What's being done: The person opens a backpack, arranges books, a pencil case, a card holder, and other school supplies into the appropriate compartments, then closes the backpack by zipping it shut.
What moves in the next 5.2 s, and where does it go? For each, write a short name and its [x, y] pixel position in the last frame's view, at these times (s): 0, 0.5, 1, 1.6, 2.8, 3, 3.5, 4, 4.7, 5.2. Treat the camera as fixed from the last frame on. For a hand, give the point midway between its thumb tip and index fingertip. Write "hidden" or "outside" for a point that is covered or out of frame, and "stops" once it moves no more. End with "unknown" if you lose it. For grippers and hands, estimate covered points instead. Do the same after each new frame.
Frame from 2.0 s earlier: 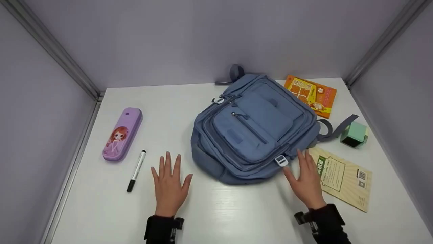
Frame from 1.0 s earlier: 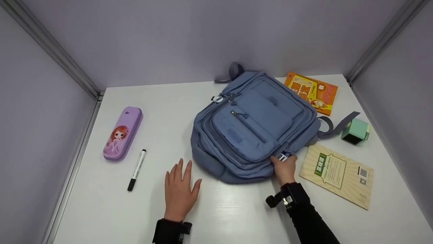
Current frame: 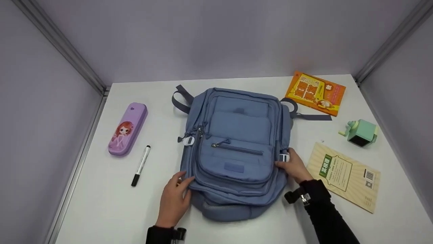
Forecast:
blue backpack: [237, 152] [237, 157] [236, 152] [235, 141] stops
left hand: [193, 181] [199, 192] [201, 187] [203, 174] [180, 151] [175, 141] [182, 137] [189, 129] [183, 132] [182, 145]
right hand: [279, 155] [281, 151] [279, 144] [280, 136] [246, 171] [242, 178] stops

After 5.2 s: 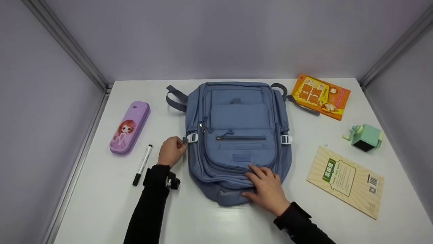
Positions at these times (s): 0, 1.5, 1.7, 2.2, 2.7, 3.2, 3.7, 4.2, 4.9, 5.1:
left hand: [185, 146] [223, 197] [229, 199] [233, 198] [224, 194] [214, 189] [222, 195] [226, 196] [222, 194] [219, 195]
right hand: [244, 183] [244, 182] [244, 183] [247, 185] [238, 204] [239, 200] [236, 205] [233, 203] [260, 199] [273, 194]

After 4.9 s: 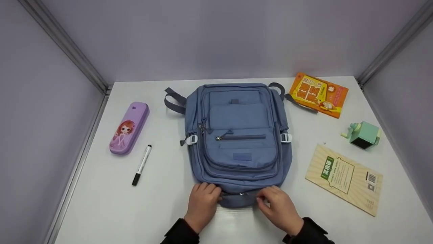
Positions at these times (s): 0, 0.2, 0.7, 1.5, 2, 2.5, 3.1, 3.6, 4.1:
left hand: [220, 193] [217, 193] [212, 195] [211, 195] [210, 195] [211, 194] [207, 180] [207, 177] [209, 165]
right hand: [258, 197] [271, 192] [296, 172] [296, 138] [292, 130] [292, 135] [307, 137] [342, 153] [343, 166]

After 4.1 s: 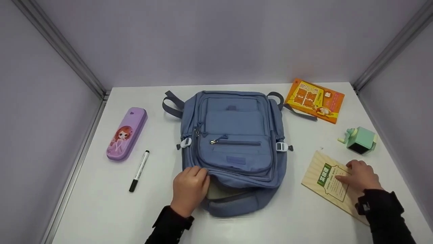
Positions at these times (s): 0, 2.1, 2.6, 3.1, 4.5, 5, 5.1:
beige book with green label: [340, 186] hidden [244, 156] [239, 159] hidden hidden hidden
left hand: [207, 171] [211, 133] [212, 134] [212, 136] [207, 140] stops

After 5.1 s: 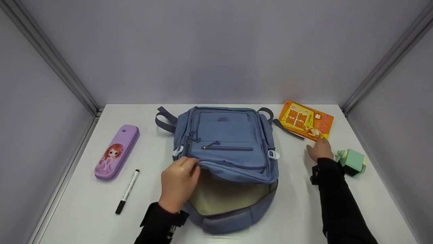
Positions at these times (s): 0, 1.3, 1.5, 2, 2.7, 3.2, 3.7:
orange book: [305, 121] [307, 133] [307, 137] [304, 144] [314, 128] [289, 168] [237, 233]
right hand: [314, 140] [304, 156] [304, 157] [306, 163] [338, 140] [315, 170] [263, 219]

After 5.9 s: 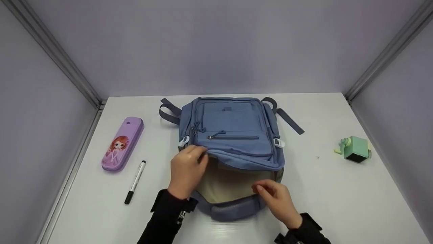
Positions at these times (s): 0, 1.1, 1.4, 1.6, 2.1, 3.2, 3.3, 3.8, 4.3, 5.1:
left hand: [207, 150] [207, 191] [195, 173] [179, 152] [180, 149] [179, 188] [180, 193] [202, 210] [227, 216] [234, 214]

